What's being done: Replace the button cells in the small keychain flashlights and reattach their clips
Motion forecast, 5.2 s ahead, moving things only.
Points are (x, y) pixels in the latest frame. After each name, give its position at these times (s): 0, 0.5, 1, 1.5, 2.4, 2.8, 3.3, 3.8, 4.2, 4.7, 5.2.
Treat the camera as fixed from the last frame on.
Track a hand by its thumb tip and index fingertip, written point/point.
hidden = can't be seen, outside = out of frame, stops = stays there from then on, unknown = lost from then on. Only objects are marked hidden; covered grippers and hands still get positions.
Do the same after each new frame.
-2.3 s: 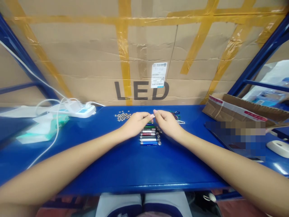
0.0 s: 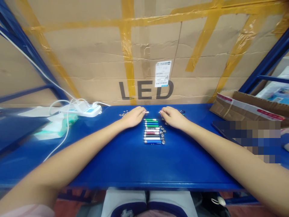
black keychain flashlight: (146, 113) (152, 117) stops
silver flashlight end cap: (160, 112) (160, 116) (162, 118) (160, 116) (163, 118) stops
left hand: (145, 110)/(146, 114) (149, 115)/(152, 116) (150, 118)/(151, 114) (148, 122)/(147, 116) (147, 124)/(149, 118) (148, 124)/(149, 119) (147, 125)/(149, 120) (147, 125)/(150, 120) (147, 125)/(150, 120) (147, 125)/(150, 121) (150, 137)/(153, 121)
right hand: (160, 111)/(164, 117) (160, 115)/(163, 119) (164, 117)/(160, 115) (162, 117)/(160, 118) (163, 114)/(164, 116) (162, 119)/(163, 119) (167, 124)/(163, 123) (183, 130)/(178, 126) (175, 126)/(171, 128) (171, 120)/(167, 121) (169, 116)/(165, 117)

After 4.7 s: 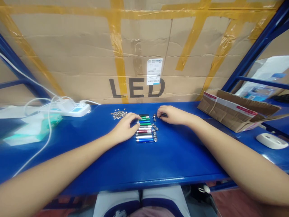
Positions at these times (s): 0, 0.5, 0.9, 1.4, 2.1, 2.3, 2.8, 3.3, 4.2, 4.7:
blue keychain flashlight: (145, 140) (145, 140) (144, 140) (146, 134) (145, 124) (146, 124) (145, 124) (144, 126) (141, 120) (141, 125)
black keychain flashlight: (144, 115) (144, 115) (145, 116) (146, 113) (146, 107) (143, 105) stops
bunch of colored keychain flashlights: (144, 127) (144, 127) (144, 128) (145, 124) (146, 116) (146, 116) (142, 113) stops
bunch of silver end caps: (155, 131) (155, 131) (154, 132) (155, 127) (155, 123) (155, 122) (154, 118) hidden hidden hidden
left hand: (139, 123)/(142, 120) (142, 135)/(145, 119) (147, 146)/(144, 115) (149, 137)/(144, 112) (146, 127)/(145, 106) (142, 127)/(140, 106) (123, 118)/(122, 109) (118, 118)/(118, 117) (113, 119)/(114, 118) (115, 117)/(114, 119)
right hand: (163, 117)/(159, 119) (160, 114)/(157, 115) (152, 148)/(145, 111) (153, 141)/(150, 110) (154, 135)/(151, 111) (152, 132)/(149, 110) (153, 122)/(151, 110) (152, 128)/(148, 123) (140, 119)/(142, 116) (138, 123)/(138, 121)

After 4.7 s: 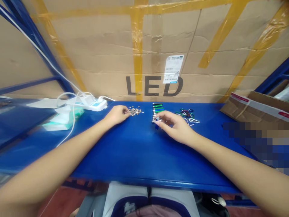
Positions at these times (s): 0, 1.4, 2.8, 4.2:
blue keychain flashlight: (157, 124) (153, 126) (152, 127) (143, 122)
left hand: (130, 114)/(129, 115) (156, 124)/(154, 117) (153, 125)/(156, 121) (159, 123)/(153, 128)
right hand: (155, 122)/(155, 119) (153, 127)/(158, 120) (158, 120)/(159, 119) (156, 127)/(155, 125)

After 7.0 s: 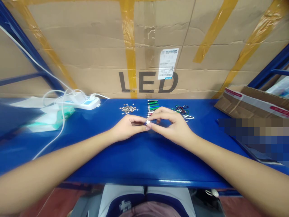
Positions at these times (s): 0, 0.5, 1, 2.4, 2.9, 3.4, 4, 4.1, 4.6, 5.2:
blue keychain flashlight: (147, 123) (148, 124) (149, 122) (148, 126) (148, 125) (148, 125) (139, 114) (136, 109) (133, 106) (135, 105)
pile of silver button cells: (128, 109) (128, 109) (128, 108) (129, 118) (131, 118) (133, 119) stops
left hand: (151, 129)/(153, 125) (151, 130)/(154, 126) (136, 110)/(140, 104) (132, 103)/(134, 104) (145, 103)/(147, 109) (140, 111)/(145, 110) (143, 118)/(142, 115) (140, 112)/(139, 109) (138, 108)/(138, 105) (138, 107)/(138, 104)
right hand: (149, 124)/(147, 121) (149, 126)/(147, 123) (151, 122)/(150, 121) (149, 124)/(149, 124) (151, 124)/(150, 123) (150, 124)/(149, 123) (148, 116)/(143, 109) (148, 116)/(143, 114) (141, 118)/(139, 119) (139, 122)/(137, 120)

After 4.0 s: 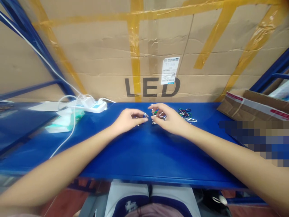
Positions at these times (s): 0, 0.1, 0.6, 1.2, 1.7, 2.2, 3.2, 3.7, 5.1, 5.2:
blue keychain flashlight: (144, 117) (142, 113) (139, 109) (140, 109) (135, 104) (140, 109) (151, 122) (151, 124) (153, 124) (154, 124)
silver button cell: hidden hidden hidden hidden hidden hidden (157, 131) (158, 122) stops
left hand: (148, 120)/(147, 118) (146, 115)/(144, 113) (143, 111)/(143, 109) (144, 111)/(144, 108) (139, 105)/(138, 103) (143, 111)/(143, 108) (152, 125)/(153, 120) (155, 128)/(155, 124) stops
right hand: (153, 119)/(148, 112) (152, 119)/(148, 117) (146, 121)/(144, 121) (144, 125)/(142, 123) (134, 123)/(134, 123) (149, 133)/(149, 135) (160, 134)/(157, 134) (159, 126)/(160, 122) (158, 124)/(157, 122) (159, 124)/(157, 122)

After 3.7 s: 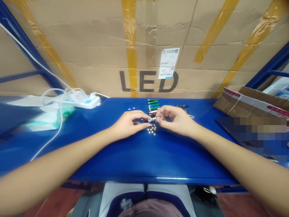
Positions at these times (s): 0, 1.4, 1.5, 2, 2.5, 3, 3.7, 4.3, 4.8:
silver button cell: hidden hidden hidden hidden hidden hidden (155, 128) (155, 125) (153, 120)
left hand: (151, 125)/(152, 121) (154, 125)/(155, 121) (153, 126)/(154, 121) (154, 127)/(155, 123) (155, 130)/(156, 125) (155, 131)/(157, 125) (153, 127)/(151, 121) (153, 127)/(152, 122) (154, 128)/(153, 124)
right hand: (156, 123)/(157, 118) (156, 120)/(154, 118) (156, 120)/(154, 119) (154, 125)/(151, 121) (153, 126)/(151, 121) (154, 129)/(150, 121) (157, 130)/(156, 130) (158, 129)/(156, 130) (155, 123)/(154, 122)

